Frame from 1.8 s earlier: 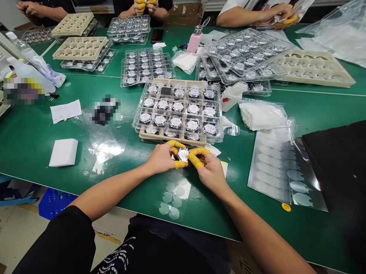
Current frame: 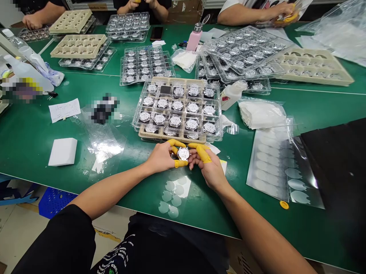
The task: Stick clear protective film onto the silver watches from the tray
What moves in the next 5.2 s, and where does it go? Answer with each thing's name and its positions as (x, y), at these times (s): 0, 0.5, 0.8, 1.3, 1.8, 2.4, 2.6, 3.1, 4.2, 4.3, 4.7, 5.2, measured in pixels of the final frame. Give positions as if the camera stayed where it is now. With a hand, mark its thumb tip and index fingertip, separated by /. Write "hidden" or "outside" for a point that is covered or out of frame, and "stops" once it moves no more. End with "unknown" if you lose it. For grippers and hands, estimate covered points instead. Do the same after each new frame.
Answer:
silver watch: (184, 154) (183, 155) (184, 155) (183, 156) (211, 140) (166, 86) (166, 87) stops
silver watch: (153, 88) (153, 88) (153, 88) (153, 88) (153, 88) (153, 88) (150, 89) (178, 124) (186, 153) (187, 153) stops
left hand: (186, 164)/(184, 149) (184, 165)/(185, 150) (185, 167)/(185, 150) (186, 165)/(185, 150) (188, 162)/(188, 138) (185, 164)/(194, 156) (183, 165)/(194, 157) (190, 166)/(189, 145) (188, 165)/(187, 147) (188, 166)/(188, 149) stops
right hand: (197, 147)/(190, 152) (181, 154)/(183, 157) (191, 149)/(188, 160) (189, 152)/(188, 160) (214, 138)/(218, 134) (161, 84)/(165, 84) (152, 92)/(154, 91) (174, 111)/(185, 102) (213, 150)/(215, 149) (195, 158)/(192, 156) (196, 155)/(188, 152) (191, 156)/(187, 155)

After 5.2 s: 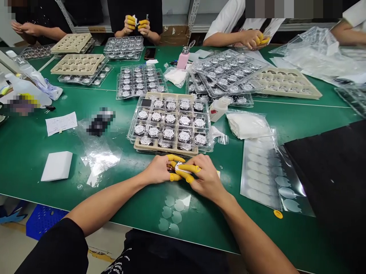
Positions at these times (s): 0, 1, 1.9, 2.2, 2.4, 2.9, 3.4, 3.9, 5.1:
silver watch: (179, 167) (181, 166) (181, 166) (181, 167) (183, 171) (185, 176) (185, 178) (185, 179) (179, 166)
left hand: (181, 180)/(184, 162) (181, 179)/(183, 160) (181, 174)/(182, 159) (180, 174)/(182, 160) (182, 177)/(185, 165) (185, 186)/(189, 169) (183, 185)/(188, 171) (182, 185)/(188, 174) (183, 177)/(181, 159)
right hand: (185, 167)/(181, 167) (184, 167)/(179, 167) (196, 169)/(188, 170) (188, 170)/(186, 167) (191, 168)/(191, 168) (187, 171)/(192, 179) (187, 171)/(190, 177) (192, 173)/(189, 172) (185, 168)/(184, 167)

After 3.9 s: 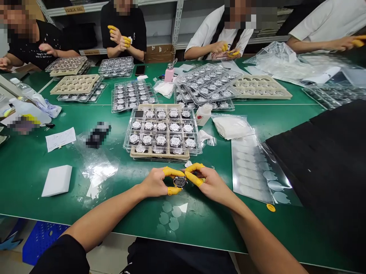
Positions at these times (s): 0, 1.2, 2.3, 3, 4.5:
silver watch: (180, 181) (173, 169) stops
left hand: (178, 188)/(183, 177) (179, 180)/(176, 163) stops
right hand: (187, 175)/(184, 176) (179, 172)/(179, 171) (179, 172)/(178, 171) (180, 171)/(179, 171) (203, 162)/(197, 160)

